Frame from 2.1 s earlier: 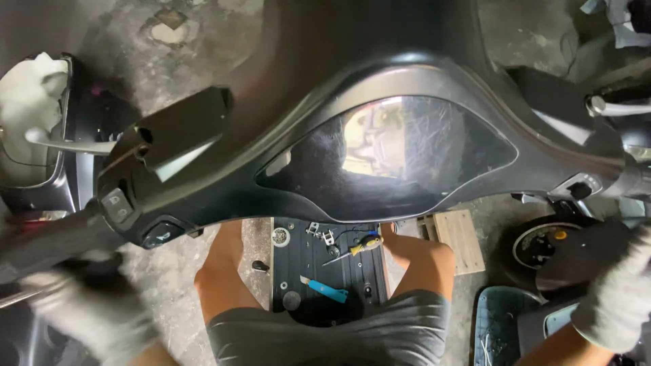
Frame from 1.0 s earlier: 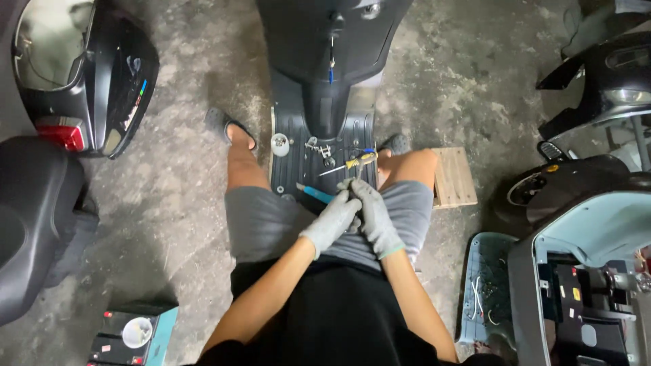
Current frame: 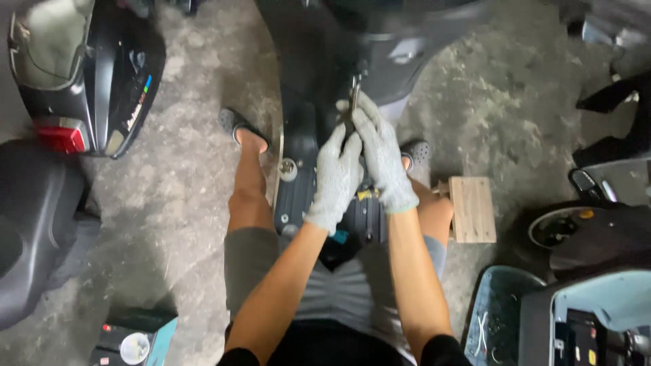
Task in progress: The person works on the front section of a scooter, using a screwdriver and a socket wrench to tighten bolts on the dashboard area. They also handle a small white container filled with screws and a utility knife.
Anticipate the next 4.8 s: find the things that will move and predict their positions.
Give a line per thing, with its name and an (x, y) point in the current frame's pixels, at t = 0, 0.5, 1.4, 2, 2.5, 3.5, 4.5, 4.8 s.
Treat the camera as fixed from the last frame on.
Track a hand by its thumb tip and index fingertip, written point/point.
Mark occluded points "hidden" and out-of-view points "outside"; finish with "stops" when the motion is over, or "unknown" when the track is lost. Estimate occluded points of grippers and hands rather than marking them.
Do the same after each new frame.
black-handled socket driver: (351, 112) (348, 120) (349, 121) (307, 131) (339, 92) (310, 119) (371, 239) (366, 243)
left hand: (358, 136)/(360, 124) (336, 118)/(346, 122) (365, 133)/(368, 140) (339, 138)/(341, 147) (355, 94)/(340, 78) (337, 118)/(324, 113) (331, 88)/(367, 88) (349, 52)/(387, 61)
right hand: (357, 112)/(351, 92) (376, 69)/(340, 69) (368, 75)/(338, 77) (377, 80)/(349, 90) (346, 106)/(341, 98) (362, 108)/(342, 113) (375, 216)/(369, 227) (370, 221)/(364, 232)

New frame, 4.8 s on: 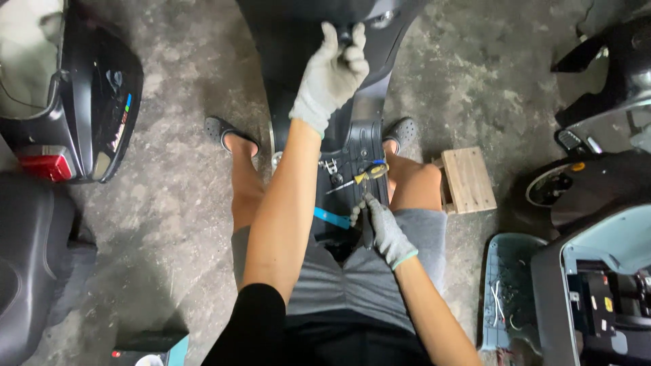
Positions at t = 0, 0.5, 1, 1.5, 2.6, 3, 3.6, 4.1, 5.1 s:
black-handled socket driver: (366, 218) (363, 224) (359, 217) (359, 197) (349, 154) (345, 105) (342, 100) (341, 89) (344, 89)
small black plastic hook with bolt: (345, 36) (343, 48) (341, 30) stops
left hand: (322, 25)/(358, 29) (324, 40)/(353, 42) (331, 61)/(361, 68) (361, 212)/(352, 211) (359, 160)/(356, 161) (358, 124)/(351, 132) (355, 117)/(340, 111) (352, 109)/(341, 104) (346, 100)/(357, 114)
right hand: (367, 195)/(363, 207) (364, 201)/(357, 214) (361, 198)/(354, 211) (370, 187)/(352, 190) (358, 144)/(352, 145) (350, 74)/(334, 86) (347, 77)/(331, 79) (345, 63)/(330, 66) (346, 87)/(334, 89)

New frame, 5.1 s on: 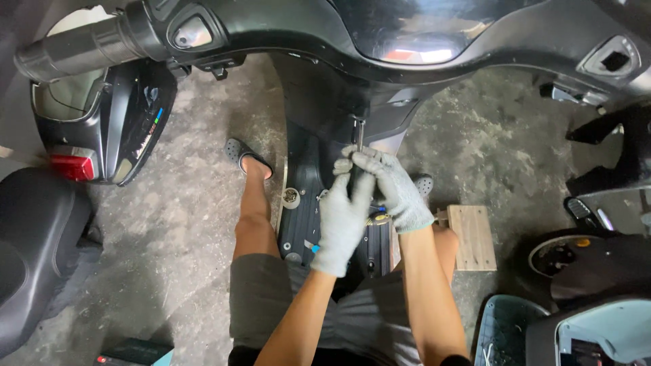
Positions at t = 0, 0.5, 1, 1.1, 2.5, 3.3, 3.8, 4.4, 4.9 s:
black-handled socket driver: (356, 160) (353, 158) (357, 165) (356, 164) (351, 163) (350, 167) (353, 165) (349, 171) (337, 211)
small black plastic hook with bolt: (359, 112) (359, 112) (359, 112) (359, 112) (359, 112) (359, 112) (359, 112) (359, 112) (366, 178)
left hand: (356, 172)/(365, 185) (354, 188)/(369, 200) (362, 191)/(361, 191) (350, 189)/(359, 189) (363, 203)/(349, 187) (349, 203)/(355, 196) (338, 202)/(377, 202) (323, 194)/(341, 203) (314, 206)/(323, 227)
right hand: (358, 158)/(347, 156) (363, 157)/(344, 150) (363, 157)/(346, 152) (364, 164)/(344, 152) (357, 143)/(349, 137) (352, 150)/(347, 144) (352, 148)/(348, 142) (348, 152)/(343, 146) (384, 196)/(390, 181)

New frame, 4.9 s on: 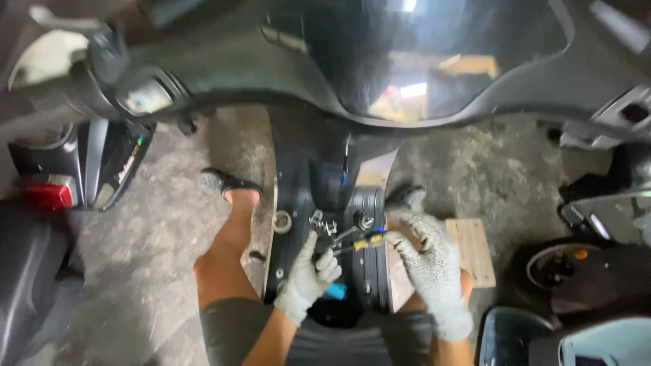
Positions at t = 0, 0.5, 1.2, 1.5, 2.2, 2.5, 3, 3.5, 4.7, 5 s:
black-handled socket driver: (334, 241) (338, 272) (343, 265) (332, 266) (330, 260) (331, 257) (319, 258) (319, 258) hidden hidden
small white jar of screws: (282, 222) (282, 222) (282, 222) (282, 222) (282, 222) (282, 222) (282, 222) (284, 222) (430, 357) outside
small black plastic hook with bolt: (364, 221) (381, 245) (373, 241) (368, 247) (384, 244) (383, 243) (332, 238) (329, 243) hidden hidden
left hand: (309, 235)/(320, 257) (325, 254)/(321, 278) (344, 270)/(339, 263) (336, 274)/(334, 263) (330, 271)/(329, 260) (327, 265)/(325, 254) (299, 233)/(268, 210) (296, 233)/(279, 210) outside/(434, 338) outside
right hand: (384, 238)/(390, 219) (376, 274)/(377, 262) (370, 258)/(372, 250) (364, 262)/(366, 256) (379, 250)/(376, 249) (378, 253)/(375, 250) (324, 249)/(323, 246) (320, 257)/(318, 253) outside/(496, 339) outside/(512, 363)

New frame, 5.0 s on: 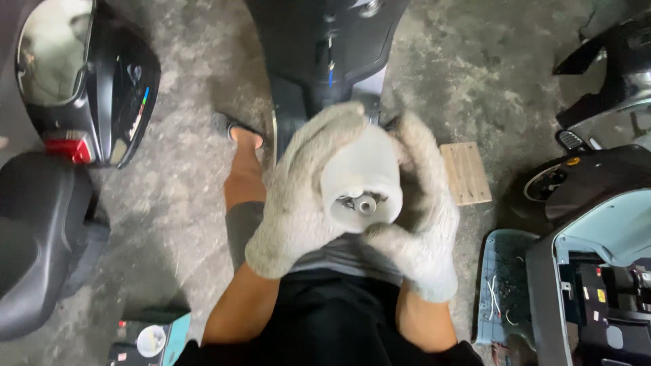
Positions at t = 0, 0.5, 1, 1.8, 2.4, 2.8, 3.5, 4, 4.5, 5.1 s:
small white jar of screws: (361, 181) (342, 184) (326, 146) (325, 151) (334, 147) (340, 157) (334, 154) (335, 150) (337, 137) (317, 67)
left hand: (383, 201)/(356, 130) (350, 197)/(350, 122) (357, 165)/(313, 103) (345, 174)/(319, 126) (344, 170)/(325, 120) (351, 193)/(338, 121) (317, 158)/(329, 128) (281, 129)/(332, 125) (338, 182)/(336, 117) (339, 139)/(329, 75)
right hand: (370, 240)/(407, 129) (376, 223)/(385, 118) (345, 181)/(371, 111) (349, 200)/(359, 117) (355, 198)/(369, 118) (366, 192)/(373, 106) (338, 207)/(366, 119) (334, 205)/(362, 125) (351, 187)/(368, 119) (349, 110)/(353, 70)

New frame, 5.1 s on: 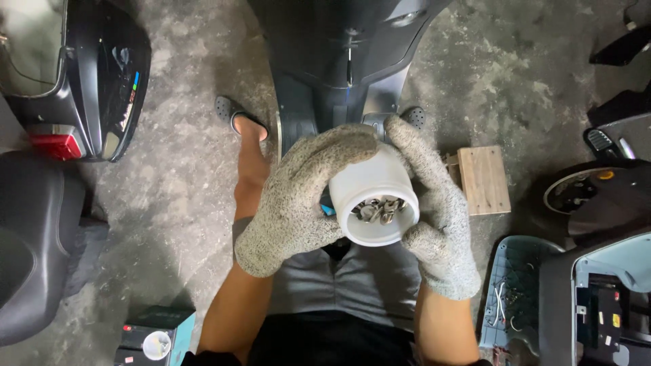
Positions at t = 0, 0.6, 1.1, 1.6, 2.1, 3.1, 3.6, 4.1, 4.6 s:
small white jar of screws: (373, 196) (370, 166) (381, 159) (376, 160) (363, 162) (376, 176) (368, 168) (369, 171) (355, 165)
left hand: (378, 218)/(371, 145) (377, 189)/(356, 126) (383, 191)/(360, 123) (385, 189)/(366, 119) (374, 193)/(351, 125) (374, 204)/(369, 132) (383, 193)/(355, 136) (381, 191)/(351, 136) (376, 189)/(343, 132)
right hand: (407, 231)/(400, 130) (388, 192)/(396, 120) (404, 177)/(417, 107) (410, 175)/(398, 108) (366, 190)/(388, 116) (390, 199)/(397, 120) (381, 206)/(390, 122) (369, 199)/(405, 131) (378, 184)/(403, 163)

